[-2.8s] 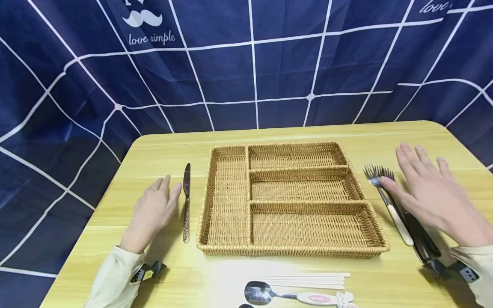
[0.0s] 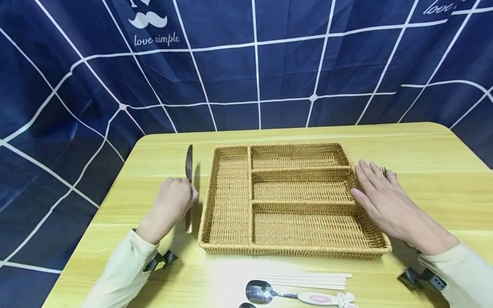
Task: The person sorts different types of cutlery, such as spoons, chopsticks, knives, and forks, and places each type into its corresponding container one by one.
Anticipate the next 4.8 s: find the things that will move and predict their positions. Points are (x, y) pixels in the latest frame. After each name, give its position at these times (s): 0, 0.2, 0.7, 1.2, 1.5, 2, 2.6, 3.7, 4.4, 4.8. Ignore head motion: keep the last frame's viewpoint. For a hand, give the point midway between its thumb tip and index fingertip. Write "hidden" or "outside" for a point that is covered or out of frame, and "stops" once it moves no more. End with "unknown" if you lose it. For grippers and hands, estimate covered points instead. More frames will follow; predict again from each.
metal table knife: (189, 188) (197, 187) (226, 186) (232, 200) stops
silver fork with dark handle: hidden hidden hidden hidden hidden hidden (414, 217) (420, 204) (372, 179) (349, 179)
left hand: (195, 195) (202, 195) (233, 198) (240, 207) (237, 209) (238, 190) (225, 183) (230, 191) (237, 194) (239, 195)

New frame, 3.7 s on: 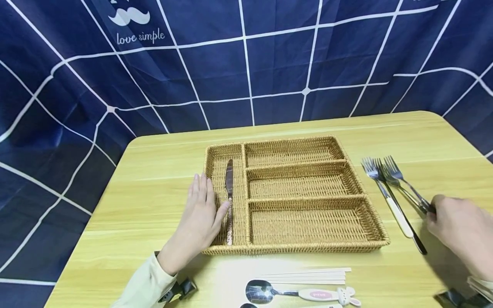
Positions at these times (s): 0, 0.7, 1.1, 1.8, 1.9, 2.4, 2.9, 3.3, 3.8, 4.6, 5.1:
silver fork with dark handle: (416, 194) (367, 172) (345, 173) (323, 174) (319, 175) (308, 178) (307, 169) (299, 168) (293, 172) (290, 183) (289, 181)
left hand: (225, 191) (232, 193) (234, 194) (232, 191) (232, 191) unknown
right hand: (447, 216) (401, 180) (378, 181) (353, 179) (350, 180) (339, 183) (345, 170) (334, 170) (323, 172) (313, 179) (319, 178)

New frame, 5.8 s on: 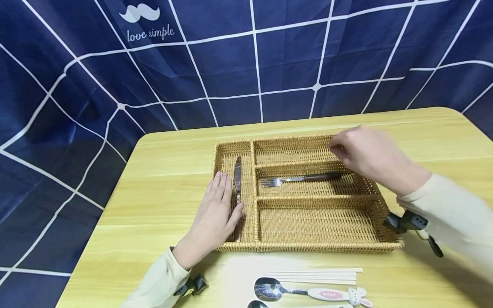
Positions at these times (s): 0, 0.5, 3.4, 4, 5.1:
gold fork with green handle: (419, 191) (419, 191) (419, 181) (398, 171) (341, 172)
right hand: (344, 154) (401, 163) (456, 194) (439, 188) (377, 184)

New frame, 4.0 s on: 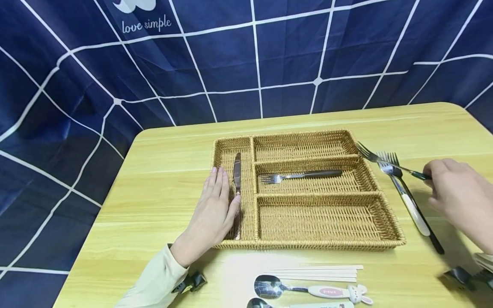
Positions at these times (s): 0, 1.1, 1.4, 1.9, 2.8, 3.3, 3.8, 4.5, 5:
gold fork with green handle: (403, 169) (345, 170) (331, 173) (314, 175) (302, 171) (300, 170) (300, 181) stops
right hand: (442, 185) (379, 181) (367, 184) (356, 178) (341, 170) (333, 169) (333, 179) (329, 186) (328, 180)

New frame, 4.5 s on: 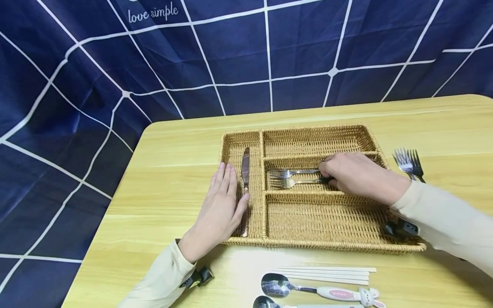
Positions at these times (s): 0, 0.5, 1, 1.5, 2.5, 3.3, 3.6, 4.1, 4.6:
silver fork with white handle: (411, 175) (411, 175) (411, 175) (411, 175) (425, 196) (423, 200) (422, 199) (421, 166) (402, 163)
right hand: (343, 184) (342, 178) (386, 144) (446, 164) (438, 206) (437, 212) (440, 211) (449, 188) (431, 174)

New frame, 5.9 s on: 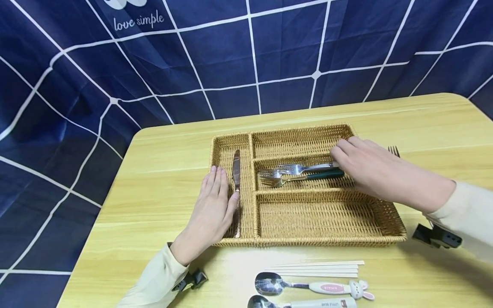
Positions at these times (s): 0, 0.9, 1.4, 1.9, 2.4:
silver fork with white handle: (323, 166) (305, 171) (304, 180) (305, 186) (306, 187)
right hand: (354, 169) (330, 171) (331, 180) (331, 185) (328, 185)

